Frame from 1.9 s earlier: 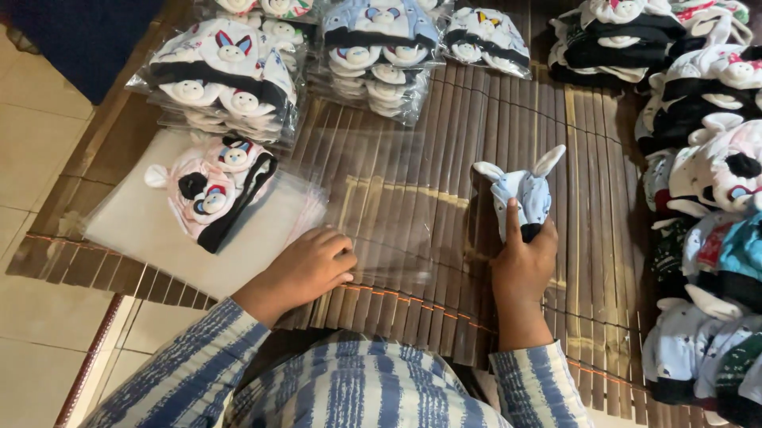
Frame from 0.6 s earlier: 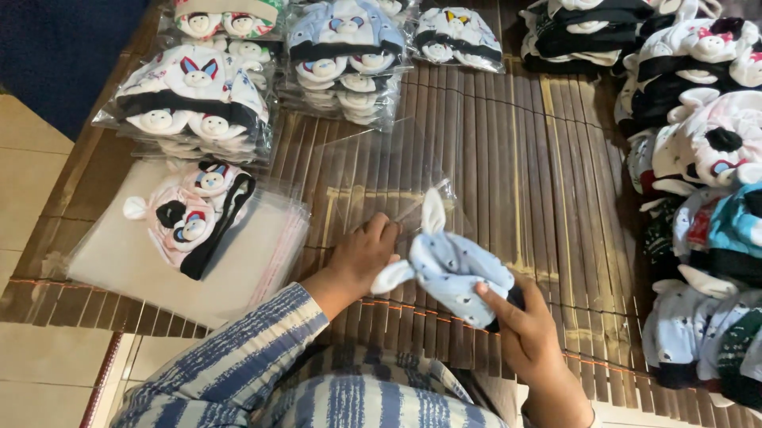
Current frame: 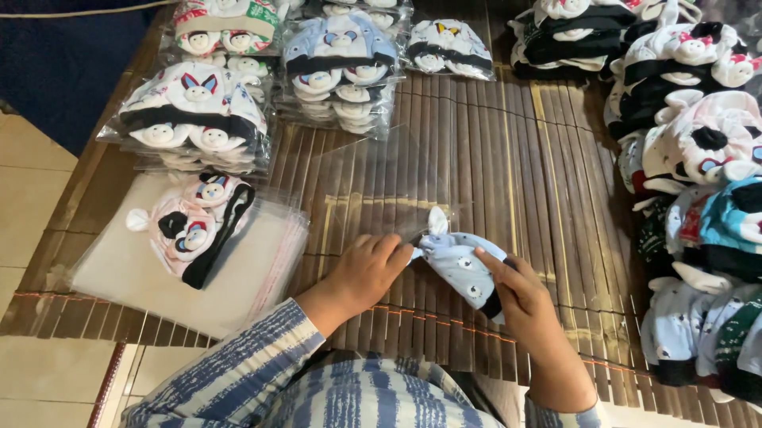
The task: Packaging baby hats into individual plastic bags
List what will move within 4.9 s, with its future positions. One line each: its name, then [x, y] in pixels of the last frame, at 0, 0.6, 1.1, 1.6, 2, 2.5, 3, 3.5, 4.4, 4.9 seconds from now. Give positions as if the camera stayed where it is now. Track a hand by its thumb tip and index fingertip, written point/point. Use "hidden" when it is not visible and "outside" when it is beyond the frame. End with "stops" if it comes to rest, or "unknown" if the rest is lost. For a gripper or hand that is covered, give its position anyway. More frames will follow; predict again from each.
light blue baby hat with long ears: [462, 269] [434, 246] [451, 234] [463, 223] [462, 227] [467, 227] [451, 199] [447, 189] [453, 182] [452, 183]
clear plastic bag: [387, 196] [389, 198] [427, 210] [455, 226] [461, 229] [464, 232] [448, 208] [447, 204] [459, 210] [456, 210]
left hand: [400, 261]/[408, 246] [397, 239]/[397, 240] [461, 274]/[456, 259] [494, 310]/[496, 288] [477, 297]/[471, 285] [484, 312]/[487, 301] [478, 284]/[477, 275] [491, 278]/[500, 262] [409, 229]/[400, 217] [416, 228]/[400, 219]
right hand: [498, 286]/[479, 255] [451, 276]/[468, 240] [469, 284]/[493, 259] [479, 270]/[497, 242] [475, 277]/[483, 251] [453, 289]/[459, 254] [434, 249]/[433, 214] [431, 250]/[434, 215] [574, 239]/[558, 245] [512, 217]/[509, 227]

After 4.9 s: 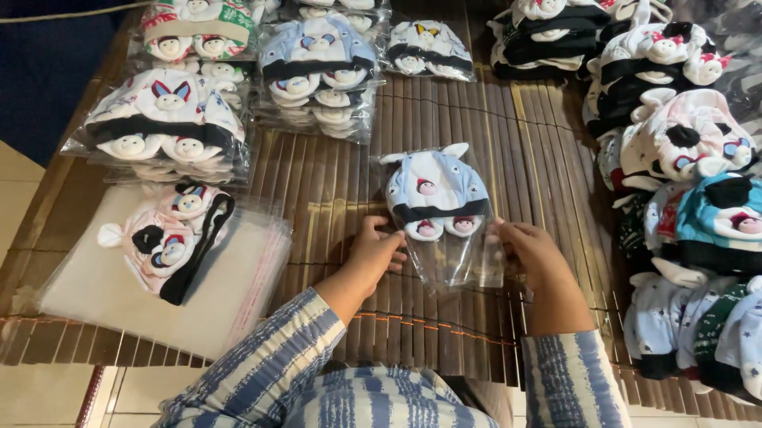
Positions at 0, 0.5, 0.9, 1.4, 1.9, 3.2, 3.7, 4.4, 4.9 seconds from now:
light blue baby hat with long ears: [436, 188] [437, 195] [437, 196] [438, 199] [438, 198] [436, 197] [440, 192] [428, 201] [433, 207]
left hand: [401, 234]/[385, 224] [380, 237]/[372, 219] [386, 237]/[384, 236] [386, 247]/[381, 249] [388, 249]/[385, 249] [379, 243]/[382, 242] [381, 217]/[383, 214] [369, 242]/[372, 236] [367, 242]/[371, 231]
right hand: [495, 219]/[492, 229] [495, 243]/[497, 243] [494, 249]/[495, 250] [490, 259]/[491, 258] [489, 260]/[490, 257] [491, 261]/[487, 253] [501, 239]/[503, 233] [482, 263]/[478, 257] [477, 267]/[481, 266]

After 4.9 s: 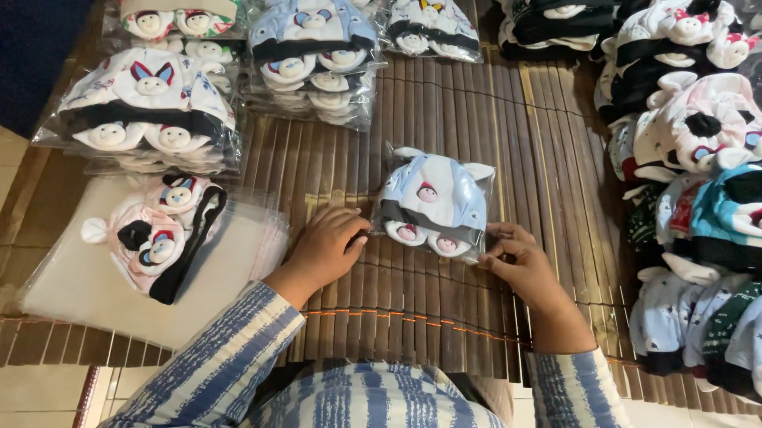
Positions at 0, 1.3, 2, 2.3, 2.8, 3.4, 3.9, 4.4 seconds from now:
left hand: [365, 237]/[369, 225] [438, 201]/[448, 166] [436, 201]/[444, 167] [434, 200]/[441, 165] [421, 187]/[423, 157] [434, 200]/[446, 163] [435, 201]/[442, 172] [430, 201]/[428, 162]
right hand: [479, 262]/[483, 261] [441, 197]/[451, 169] [441, 200]/[448, 173] [443, 200]/[449, 173] [476, 191]/[469, 172] [440, 200]/[448, 169] [440, 201]/[447, 174] [438, 201]/[446, 176]

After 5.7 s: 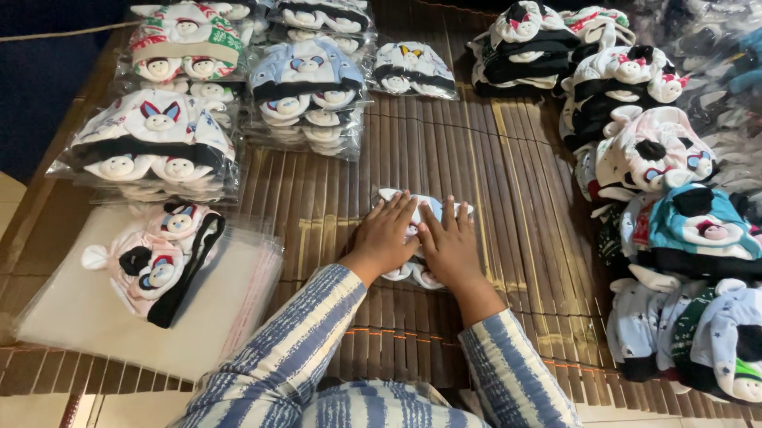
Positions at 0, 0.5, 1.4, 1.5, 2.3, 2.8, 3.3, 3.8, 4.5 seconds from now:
light blue baby hat with long ears: [419, 228] [416, 232] [419, 256] [420, 258] [465, 92] [437, 62] [429, 66] [427, 66] [431, 72]
clear plastic bag: [419, 233] [417, 236] [417, 260] [418, 262] [464, 96] [438, 64] [430, 67] [428, 67] [431, 75]
left hand: [414, 238]/[415, 198] [365, 219]/[354, 209] [379, 248]/[374, 252] [379, 253]/[382, 252] [440, 93]/[428, 76] [411, 46]/[401, 36] [462, 85]/[453, 60] [455, 90]/[450, 55] [438, 226]/[436, 193]
right hand: [420, 227]/[422, 204] [394, 289]/[386, 234] [403, 334]/[391, 270] [401, 338]/[393, 274] [461, 229]/[470, 205] [460, 233]/[470, 207] [458, 231]/[467, 206] [456, 235]/[465, 209] [460, 237]/[469, 216]

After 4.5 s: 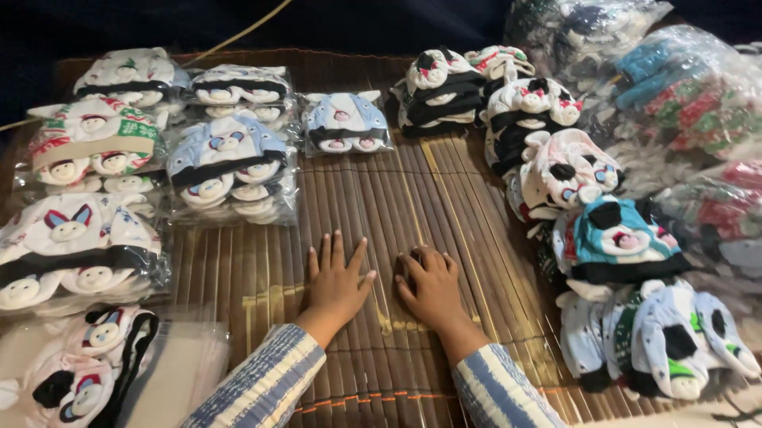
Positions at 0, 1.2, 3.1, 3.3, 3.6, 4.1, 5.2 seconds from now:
light blue baby hat with round ears and green decoration: [685, 333] [685, 333] hidden [540, 226] [359, 220] [350, 269] [337, 278]
light blue baby bootie: [720, 333] [707, 294] hidden hidden hidden hidden [693, 252]
left hand: [373, 274]/[364, 240] [369, 272]/[356, 241] [371, 275]/[359, 243] [371, 273]/[358, 242] [317, 252]/[321, 229] [361, 298]/[357, 267] [336, 319]/[343, 275]
right hand: [397, 280]/[401, 257] [671, 376]/[666, 314] unknown

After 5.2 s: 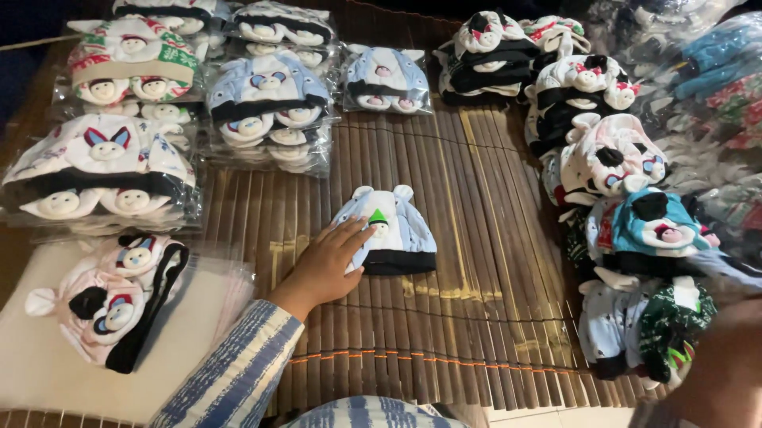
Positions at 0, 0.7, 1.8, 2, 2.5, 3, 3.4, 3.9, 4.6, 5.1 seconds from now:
light blue baby bootie: hidden [357, 227] [292, 228] stops
light blue baby bootie: [729, 269] [393, 231] [461, 240] [463, 242] [487, 242] [482, 233] [392, 239] [410, 245] [418, 256] hidden
left hand: [362, 269]/[377, 228] [353, 258]/[366, 220] [277, 224]/[274, 193] [325, 247]/[337, 227] [367, 252]/[378, 236] [379, 223]/[376, 222] [382, 212]/[378, 210] [386, 216]/[383, 217] [376, 236]/[384, 229] [372, 234]/[379, 220]
right hand: [747, 288]/[735, 285] [415, 249]/[395, 230] [472, 264]/[462, 225] [484, 276]/[465, 233] [497, 241]/[494, 238] [490, 244]/[498, 225] [386, 269]/[371, 251] [403, 258]/[403, 250] [439, 259]/[426, 237] [408, 264]/[402, 230]

